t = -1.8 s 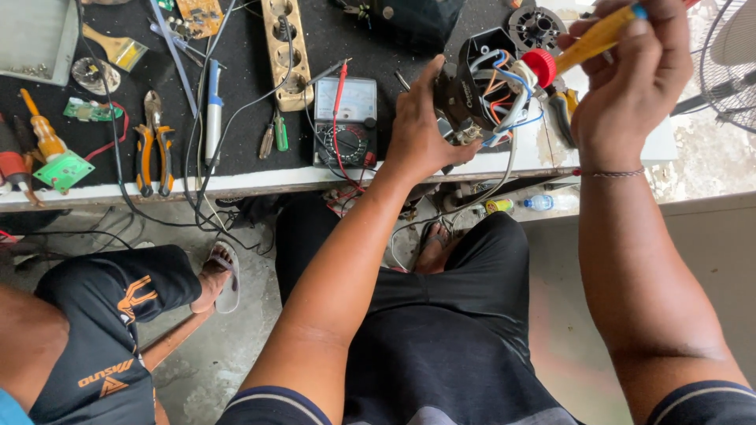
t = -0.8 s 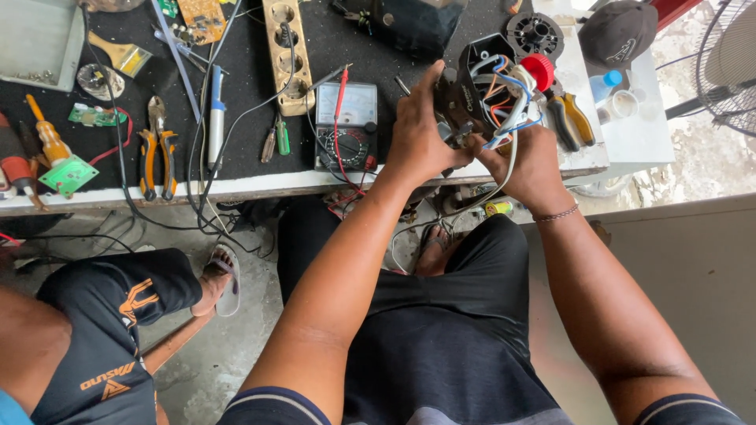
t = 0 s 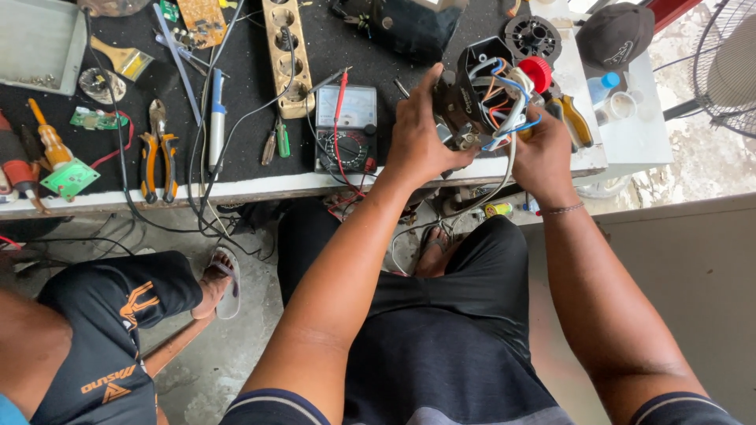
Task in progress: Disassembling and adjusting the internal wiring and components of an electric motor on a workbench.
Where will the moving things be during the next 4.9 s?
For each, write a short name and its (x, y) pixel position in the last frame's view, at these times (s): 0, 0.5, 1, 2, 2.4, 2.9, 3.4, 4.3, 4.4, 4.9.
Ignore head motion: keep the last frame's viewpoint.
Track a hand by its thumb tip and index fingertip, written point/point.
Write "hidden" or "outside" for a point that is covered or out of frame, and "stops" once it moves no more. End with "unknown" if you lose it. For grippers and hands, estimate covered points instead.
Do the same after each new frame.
electric fan motor assembly with red knob and wiring: (484, 99) (480, 103) (446, 104) (436, 102) (442, 104) (443, 106) (441, 103) (455, 103) stops
large yellow screwdriver with blue end cap: (524, 130) (519, 136) (557, 128) (503, 100) (533, 57) (501, 56) hidden hidden hidden (517, 135)
black plastic dome cover with stem: hidden hidden (498, 85) (499, 80) (517, 31) (484, 35) stops
left hand: (477, 149)/(435, 69) (473, 151)/(437, 70) (463, 156)/(409, 74) (461, 160)/(407, 82) (457, 155)/(418, 85) (457, 161)/(416, 83) (458, 149)/(418, 82) (467, 158)/(418, 65) stops
right hand: (492, 124)/(495, 116) (500, 140)/(505, 141) (528, 125)/(533, 115) (487, 111)/(484, 103) (503, 68)/(507, 64) (478, 71)/(478, 66) (497, 97)/(495, 90) (457, 141)/(467, 129) (452, 143)/(462, 130) (479, 144)/(492, 124)

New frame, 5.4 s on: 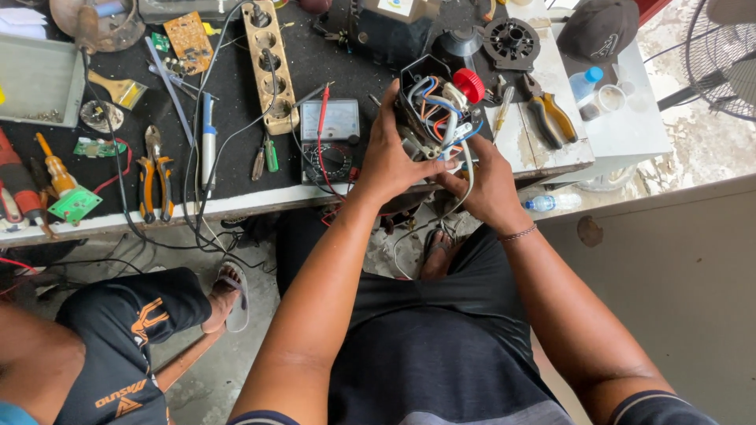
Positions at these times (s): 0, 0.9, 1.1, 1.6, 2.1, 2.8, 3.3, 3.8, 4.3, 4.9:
electric fan motor assembly with red knob and wiring: (433, 111) (432, 117) (437, 119) (422, 149) (423, 168) (422, 183) (422, 189) stops
large yellow screwdriver with blue end cap: (483, 166) (475, 210) (475, 213) (467, 210) (507, 180) (493, 181) (488, 181) (488, 179) (523, 175) (551, 192)
left hand: (455, 171)/(393, 83) (395, 127)/(402, 86) (402, 128)/(404, 90) (401, 105)/(408, 105) (409, 157)/(407, 129) (405, 193)/(408, 130) (440, 196)/(406, 128) (446, 202)/(448, 115) (465, 189)/(449, 124) (453, 158)/(453, 118)
right hand: (435, 173)/(458, 138) (436, 168)/(458, 131) (458, 157)/(453, 143) (449, 172)/(446, 151) (466, 148)/(478, 112) (454, 174)/(470, 122) (445, 187)/(467, 130) (446, 189)/(469, 131) (492, 165)/(497, 138) (589, 168)/(576, 171)

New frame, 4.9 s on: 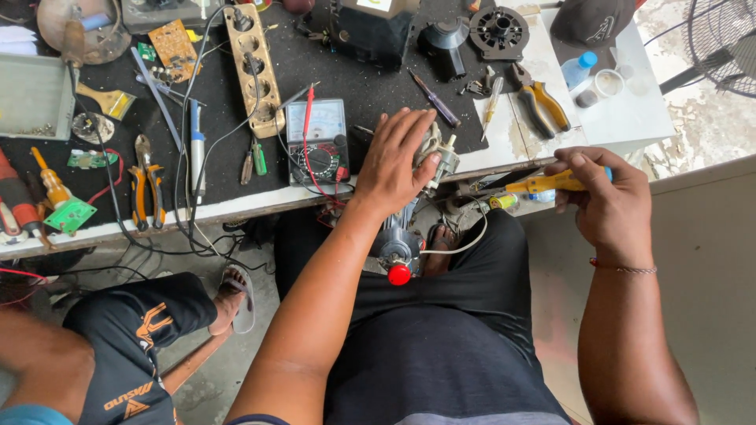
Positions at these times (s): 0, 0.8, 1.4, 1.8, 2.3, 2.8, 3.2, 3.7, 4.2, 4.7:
large yellow screwdriver with blue end cap: (537, 184) (494, 197) (484, 198) (485, 195) (482, 197) (483, 189) (475, 185) (474, 179) (474, 188) (510, 171)
left hand: (437, 153)/(436, 113) (435, 175)/(445, 137) (429, 172)/(438, 134) (433, 170)/(441, 137) (428, 177)/(442, 140) (439, 186)/(444, 136) (439, 187)/(441, 135) (442, 186)/(442, 135) stops
right hand: (574, 158)/(562, 162) (506, 217)/(508, 191) (489, 215)/(495, 189) (495, 211)/(497, 192) (486, 211)/(492, 188) (485, 201)/(487, 177) (483, 194)/(477, 178) (490, 181)/(485, 184) (490, 190)/(480, 192) (504, 180)/(504, 167)

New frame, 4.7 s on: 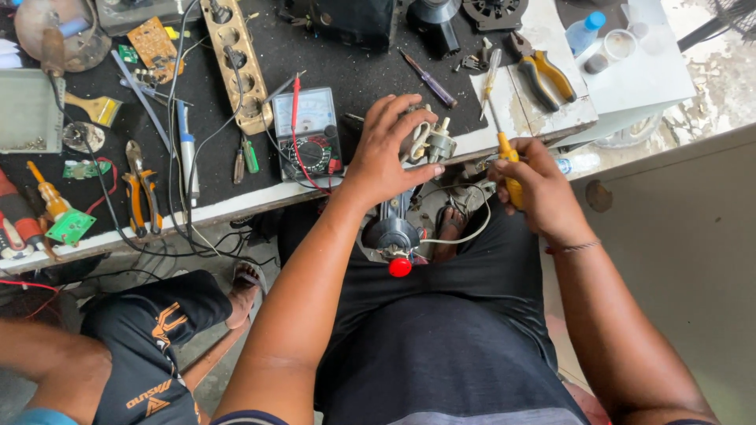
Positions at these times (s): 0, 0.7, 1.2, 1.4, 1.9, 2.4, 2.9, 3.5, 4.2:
electric fan motor assembly with red knob and wiring: (404, 177) (418, 177) (441, 145) (412, 106) (382, 142) (376, 161) (392, 151) (385, 151) (385, 140)
large yellow screwdriver with blue end cap: (507, 153) (468, 141) (510, 94) (483, 79) (430, 127) (431, 141) (482, 149) (465, 114) (431, 73)
left hand: (439, 172)/(433, 119) (406, 180)/(431, 99) (421, 157)/(440, 60) (407, 135)/(392, 58) (393, 151)/(353, 137) (376, 184)/(352, 124) (376, 178)/(339, 124) (374, 180)/(325, 148) (374, 175)/(388, 166)
right hand: (501, 163)/(501, 149) (436, 146)/(455, 135) (459, 131)/(506, 96) (428, 127)/(476, 78) (403, 160)/(429, 120) (407, 169)/(424, 145) (449, 178)/(488, 152) (448, 151)/(471, 113) (431, 105)/(433, 74)

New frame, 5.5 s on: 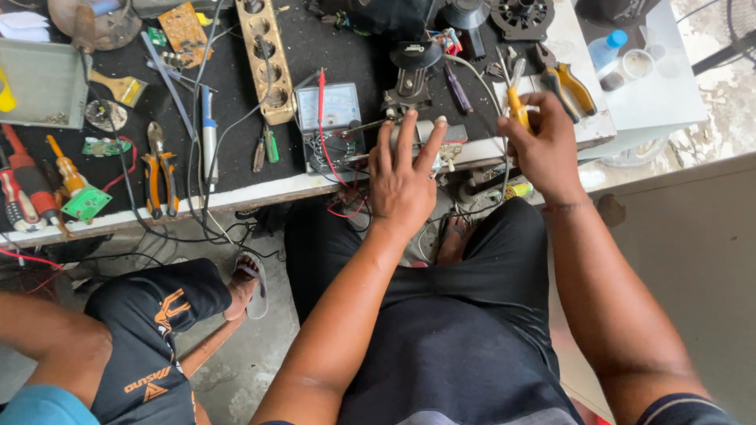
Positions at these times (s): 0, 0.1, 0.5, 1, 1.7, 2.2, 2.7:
large yellow screwdriver with blue end cap: (514, 100) (518, 148) (489, 204) (480, 201) (473, 205) (470, 207) (466, 196)
left hand: (424, 172)/(443, 124) (423, 176)/(445, 124) (433, 188)/(450, 112) (454, 172)/(462, 124) (451, 165)/(457, 126) (448, 163)/(461, 126) (448, 160)/(462, 123)
right hand: (503, 122)/(516, 105) (516, 166)/(512, 148) (497, 218)/(484, 204) (484, 215)/(478, 200) (477, 219)/(469, 200) (482, 205)/(461, 198) (471, 191)/(454, 179)

